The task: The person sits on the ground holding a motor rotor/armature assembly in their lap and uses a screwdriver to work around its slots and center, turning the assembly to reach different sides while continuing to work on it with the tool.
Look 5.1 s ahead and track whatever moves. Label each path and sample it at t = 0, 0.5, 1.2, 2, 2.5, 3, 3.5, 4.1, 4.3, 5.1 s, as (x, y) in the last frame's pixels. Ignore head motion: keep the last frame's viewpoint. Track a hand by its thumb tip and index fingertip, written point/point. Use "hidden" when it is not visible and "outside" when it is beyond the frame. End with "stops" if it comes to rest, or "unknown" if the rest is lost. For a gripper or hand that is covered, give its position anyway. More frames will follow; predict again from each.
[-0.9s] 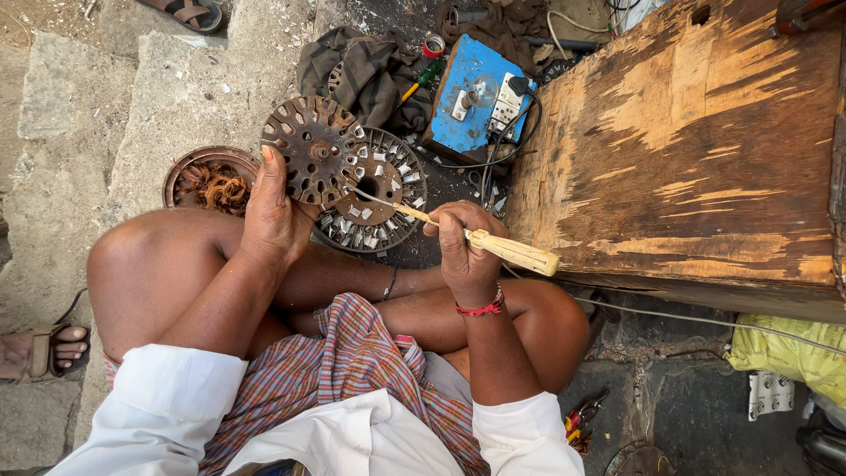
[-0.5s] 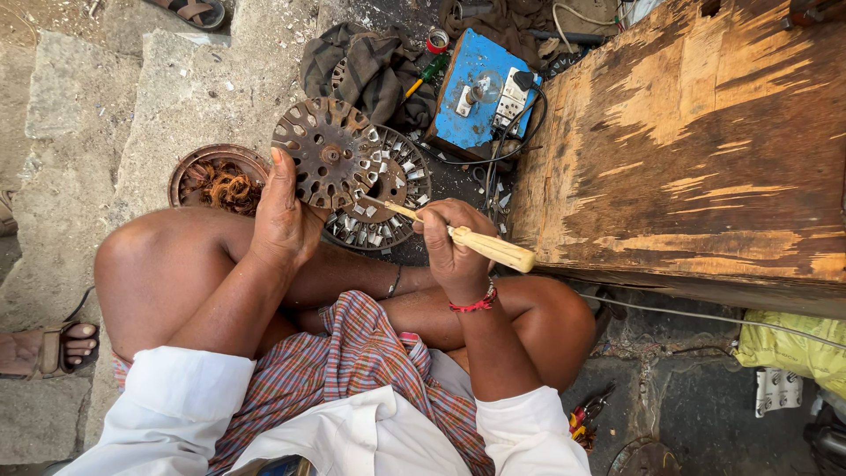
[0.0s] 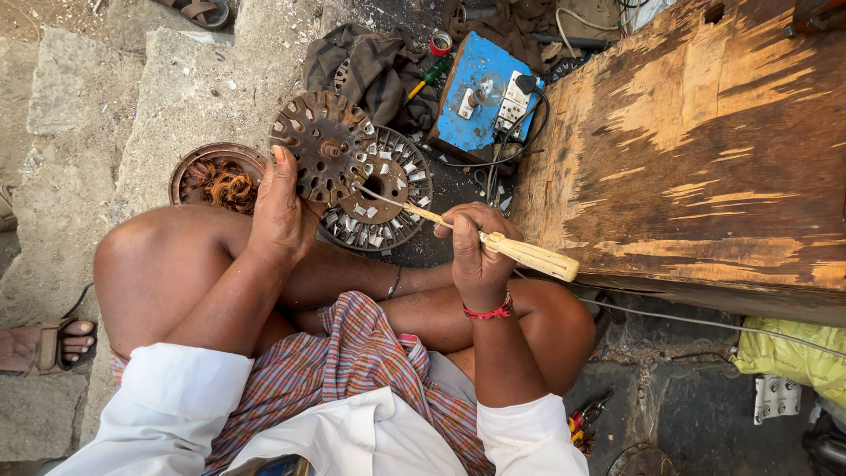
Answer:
rusty slotted motor armature disc: (322, 147) (326, 148) (307, 140) (306, 144) (319, 147) (329, 153) (335, 159) (333, 157) (335, 159) (327, 153)
long pale yellow screwdriver: (469, 231) (466, 229) (444, 229) (432, 216) (480, 213) (472, 216) (458, 219) (468, 223) (466, 223) (482, 220)
left hand: (275, 149)/(306, 129) (279, 151)/(307, 135) (262, 152)/(287, 123) (280, 146)/(298, 122) (275, 149)/(302, 131) (290, 154)/(315, 137) (297, 157)/(321, 139) (294, 154)/(319, 138) (297, 156)/(321, 137) (283, 151)/(311, 131)
right hand: (460, 217)/(449, 218) (457, 213)/(446, 214) (439, 216)/(425, 213) (417, 207)/(407, 201) (484, 203)/(465, 203) (470, 203)/(453, 203) (451, 205)/(439, 206) (463, 211)/(449, 210) (459, 210)/(447, 209) (482, 207)/(468, 207)

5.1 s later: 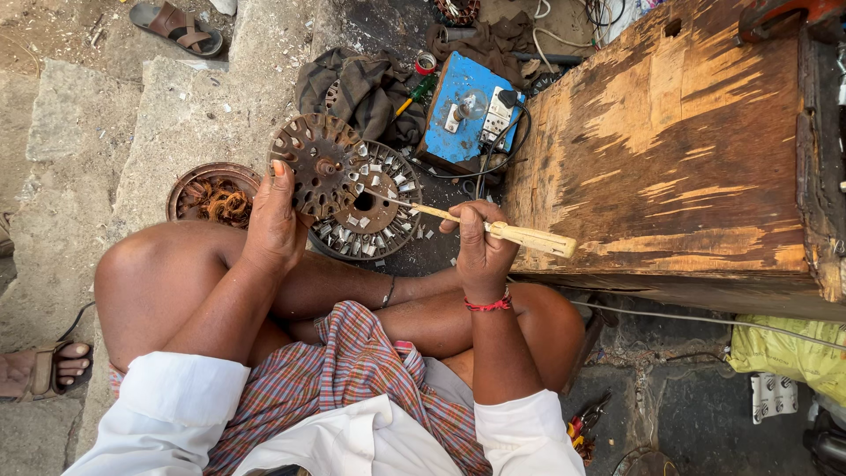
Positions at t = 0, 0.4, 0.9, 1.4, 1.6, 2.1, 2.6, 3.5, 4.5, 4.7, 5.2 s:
rusty slotted motor armature disc: (319, 165) (320, 166) (320, 167) (321, 169) (319, 169) (310, 167) (306, 163) (307, 162) (350, 180) (321, 170) (314, 163)
long pale yellow screwdriver: (469, 223) (461, 225) (465, 223) (463, 216) (462, 214) (444, 227) (429, 237) (421, 237) (431, 209) (440, 217) (450, 226)
left hand: (276, 165)/(303, 146) (279, 165)/(305, 146) (278, 164)/(304, 146) (283, 168)/(304, 148) (281, 169)/(306, 151) (269, 169)/(290, 151) (263, 164)/(285, 145) (277, 164)/(294, 146) (324, 184)/(335, 159) (292, 168)/(310, 146) (278, 161)/(296, 143)
right hand: (468, 211)/(455, 211) (457, 214)/(447, 213) (462, 211)/(451, 212) (467, 204)/(453, 207) (468, 200)/(452, 207) (441, 210)/(429, 214) (417, 216)/(413, 222) (409, 213)/(409, 228) (414, 188)/(411, 209) (428, 196)/(424, 214) (439, 204)/(432, 220)

